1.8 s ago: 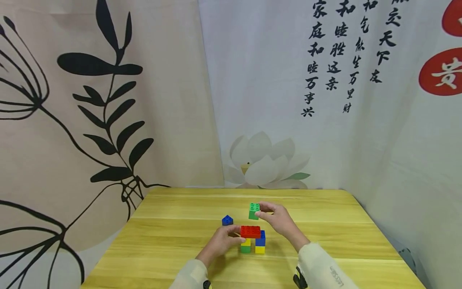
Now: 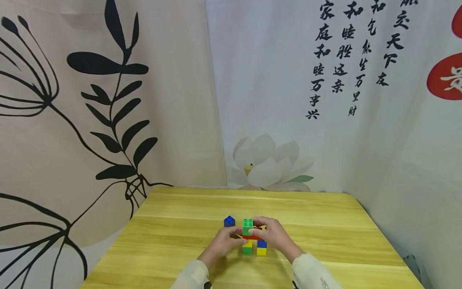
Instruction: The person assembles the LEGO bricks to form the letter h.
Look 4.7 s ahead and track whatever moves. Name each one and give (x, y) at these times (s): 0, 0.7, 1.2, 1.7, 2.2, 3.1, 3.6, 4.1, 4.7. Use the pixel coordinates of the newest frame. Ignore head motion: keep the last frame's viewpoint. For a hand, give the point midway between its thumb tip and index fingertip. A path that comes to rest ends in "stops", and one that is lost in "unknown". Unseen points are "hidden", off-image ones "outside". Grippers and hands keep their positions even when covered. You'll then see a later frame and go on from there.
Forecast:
blue square LEGO brick: (230, 222) (230, 222) (230, 222) (229, 223) (232, 215) (247, 218) stops
left hand: (243, 236) (228, 232) (222, 220) (224, 222) (227, 212) (243, 215) (244, 217) (243, 217) (241, 230)
right hand: (244, 226) (259, 233) (259, 235) stops

